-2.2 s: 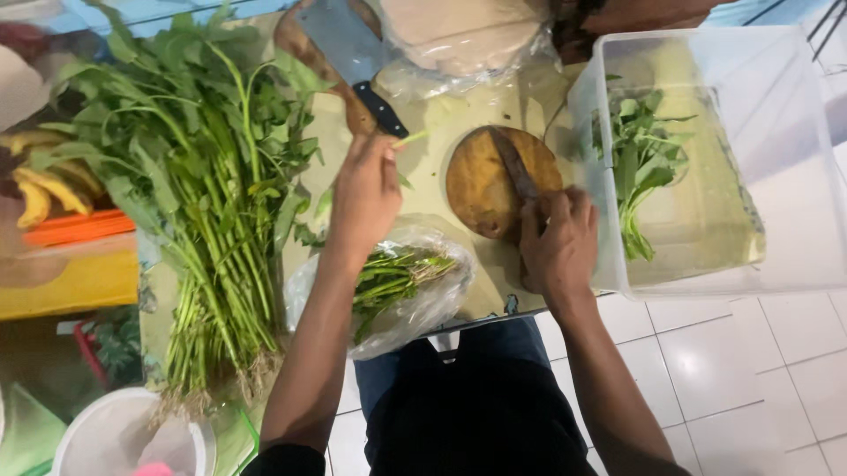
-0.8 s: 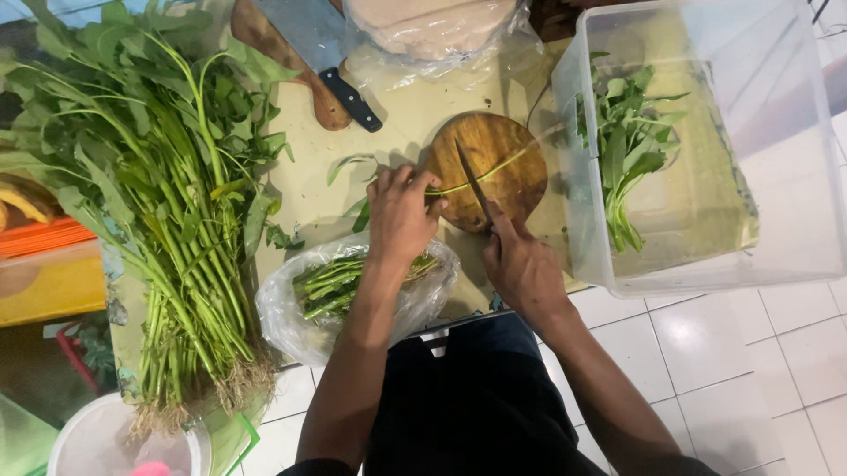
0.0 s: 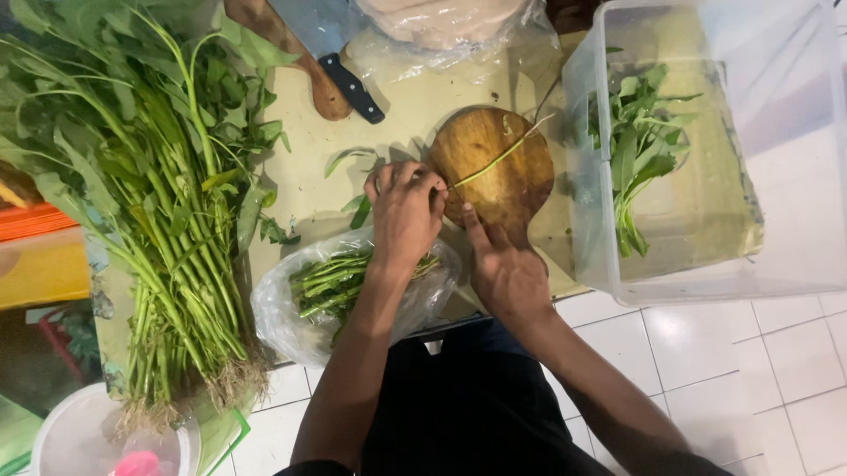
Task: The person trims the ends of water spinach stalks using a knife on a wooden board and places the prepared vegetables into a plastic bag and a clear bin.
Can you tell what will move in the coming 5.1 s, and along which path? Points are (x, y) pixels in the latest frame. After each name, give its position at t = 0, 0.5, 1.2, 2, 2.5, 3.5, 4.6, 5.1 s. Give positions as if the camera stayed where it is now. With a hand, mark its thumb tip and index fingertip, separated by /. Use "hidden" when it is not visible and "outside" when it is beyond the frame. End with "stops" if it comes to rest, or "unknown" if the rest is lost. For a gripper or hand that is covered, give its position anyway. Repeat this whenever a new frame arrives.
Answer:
dark-bladed knife: (459, 197) (497, 184) (512, 183) stops
clear plastic bag of stems: (352, 291) (352, 291) (352, 291) (336, 302) (329, 296) (351, 272) stops
thin water spinach stalk: (447, 188) (447, 183) (383, 179) (383, 179) (383, 179) (530, 139) hidden hidden
left hand: (441, 193)/(441, 187) (456, 199)/(447, 181) (324, 275)/(328, 266) (261, 313)/(240, 311) (276, 326)/(235, 303) (573, 156)/(552, 154) (420, 282)/(415, 283) (133, 279)/(124, 274)
right hand: (482, 254)/(469, 204) (506, 221)/(513, 184) (511, 218)/(520, 187) (426, 268)/(434, 245) (416, 256)/(420, 236) (583, 189)/(584, 174) (541, 205)/(553, 199) (345, 276)/(342, 261)

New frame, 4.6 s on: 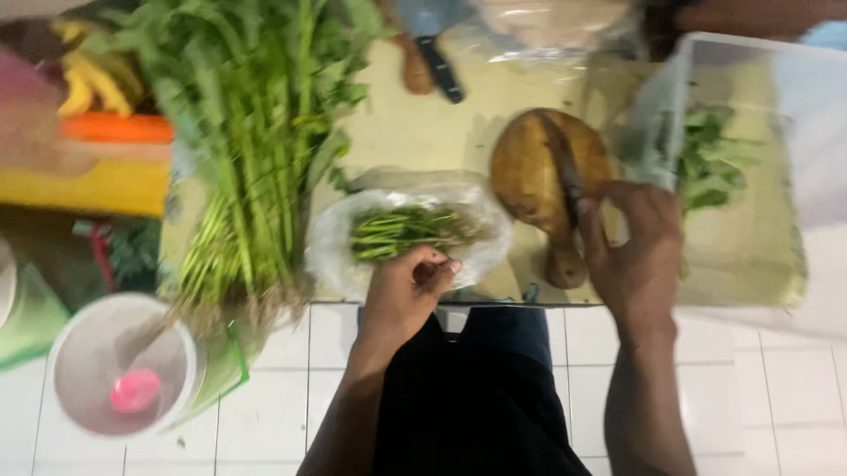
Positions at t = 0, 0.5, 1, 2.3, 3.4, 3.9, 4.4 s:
curved leafy water spinach stalk: (302, 86) (302, 86) (302, 86) (430, 95) (414, 90) outside outside
left hand: (458, 265)/(452, 266) (201, 218)/(195, 212) (193, 245)/(182, 246) (402, 98)/(413, 94) (327, 141)/(314, 136) (319, 180)/(309, 163) (329, 184)/(308, 179)
right hand: (587, 203)/(600, 199) (391, 247)/(391, 232) (346, 259)/(347, 245) (451, 225)/(454, 214) (448, 139)/(451, 136) (565, 34)/(569, 40) (545, 79)/(547, 89)

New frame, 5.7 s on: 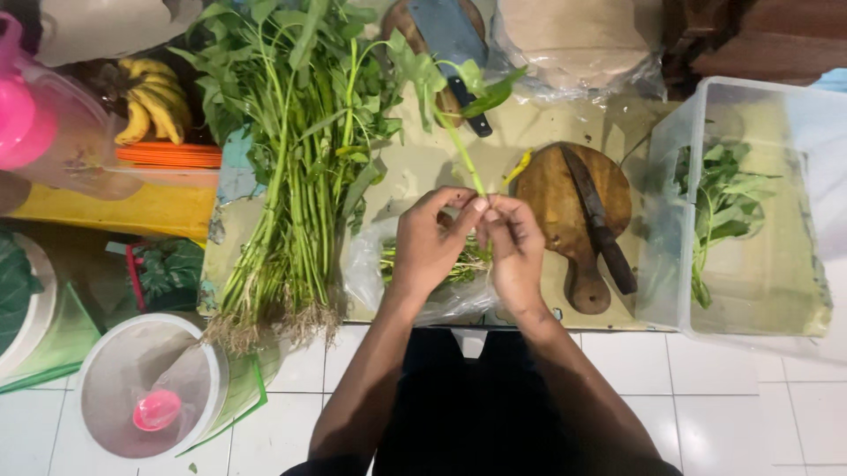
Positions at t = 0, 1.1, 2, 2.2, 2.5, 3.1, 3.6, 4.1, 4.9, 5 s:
dark-bladed knife: (597, 219) (597, 219) (597, 219) (597, 219) (597, 219) (597, 219) (597, 219) (597, 219) (622, 220) (638, 218)
curved leafy water spinach stalk: (461, 148) (419, 156) (447, 151) (449, 153) (460, 159) (489, 123) (491, 147) (477, 187) (480, 151) (486, 164)
left hand: (481, 203)/(474, 195) (451, 205)/(445, 191) (443, 182)/(427, 152) (453, 177)/(447, 172) (460, 189)/(455, 184) (446, 253)/(444, 235) (440, 227)/(425, 237) (483, 201)/(491, 171) (469, 161)/(471, 155) (477, 172)/(480, 167)
right hand: (488, 213)/(482, 204) (447, 231)/(452, 222) (484, 223)/(469, 222) (467, 242)/(455, 237) (469, 235)/(458, 231) (530, 187)/(507, 204) (535, 200)/(519, 202) (519, 218)/(521, 199) (597, 256)/(616, 229) (606, 255)/(636, 224)

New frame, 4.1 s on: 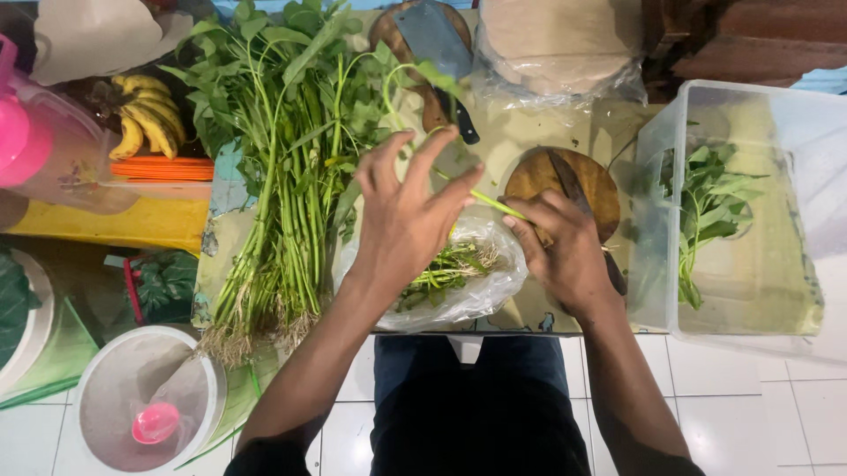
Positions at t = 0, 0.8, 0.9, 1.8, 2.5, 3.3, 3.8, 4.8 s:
dark-bladed knife: (577, 196) (610, 221) (624, 220) (586, 224) (559, 225) (554, 224) (562, 220) (568, 226)
curved leafy water spinach stalk: (466, 190) (470, 155) (477, 167) (515, 214) (519, 215) (527, 212) (525, 215) (501, 209)
left hand: (470, 204)/(477, 175) (460, 164)/(462, 158) (469, 175)/(472, 170) (505, 214)/(507, 213) (524, 225)/(518, 212) (525, 215)/(528, 211) (509, 229)/(517, 218) (527, 233)/(527, 208)
right hand: (508, 221)/(510, 201) (591, 257)/(610, 230) (599, 256)/(628, 224) (572, 264)/(579, 227) (551, 265)/(556, 230) (553, 263)/(555, 229) (562, 258)/(566, 223) (566, 255)/(575, 223)

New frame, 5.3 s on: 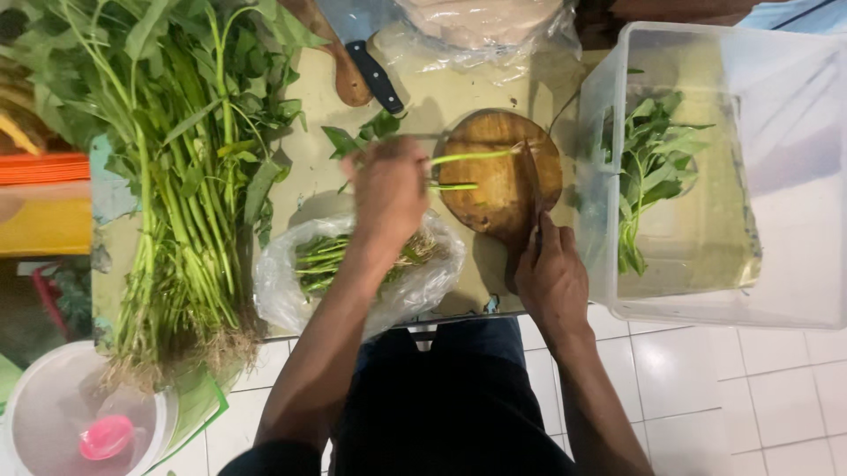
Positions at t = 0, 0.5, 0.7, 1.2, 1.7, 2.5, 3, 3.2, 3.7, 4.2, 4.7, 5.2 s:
dark-bladed knife: (537, 201) (517, 193) (528, 202) stops
curved leafy water spinach stalk: (426, 182) (426, 182) (426, 182) (426, 182) (402, 166) (453, 180) (560, 159) (675, 158) (661, 173) hidden hidden hidden
long thick water spinach stalk: hidden hidden hidden hidden hidden hidden hidden hidden hidden hidden (102, 183) (121, 179)
left hand: (423, 167)/(423, 161) (298, 289)/(296, 284) (308, 289)/(308, 285) (264, 282)/(248, 265) (251, 280)/(244, 280) (462, 213)/(458, 209) (568, 167)/(560, 155) (584, 182)/(576, 149) (524, 257)/(527, 233) (454, 240)/(446, 256) (301, 287)/(294, 292) (130, 208)/(123, 208)
right hand: (531, 240)/(545, 213) (506, 218)/(522, 183) (462, 231)/(466, 205) (438, 245)/(447, 232) (449, 194)/(443, 171) (482, 221)/(473, 216) (550, 241)/(549, 233) (663, 204)/(661, 198) (633, 240)/(631, 240) (609, 219)/(625, 225) (360, 261)/(355, 240) (301, 295)/(298, 282)

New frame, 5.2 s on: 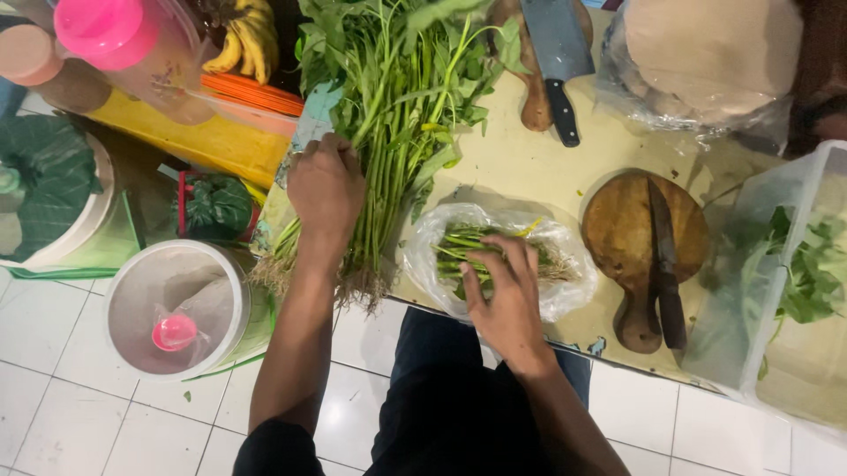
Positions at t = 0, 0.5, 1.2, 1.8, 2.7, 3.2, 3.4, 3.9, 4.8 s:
long thick water spinach stalk: (364, 126) (398, 95) (524, 114) (624, 158) (650, 139) (644, 159) (636, 166) (613, 161) (589, 129)
left hand: (348, 150)/(343, 148) (401, 114)/(402, 112) (497, 176)/(508, 170) (515, 247)/(510, 221) (481, 243)/(481, 235) (521, 245)/(523, 226) (532, 248)/(533, 233) (516, 252)/(514, 246) (512, 221)/(501, 217)
right hand: (467, 267)/(471, 254) (460, 225)/(469, 204) (510, 218)/(508, 207) (536, 206)/(544, 206) (555, 200)/(566, 202) (545, 216)/(552, 220) (535, 228)/(544, 230) (530, 232)/(541, 232) (575, 243)/(591, 240)

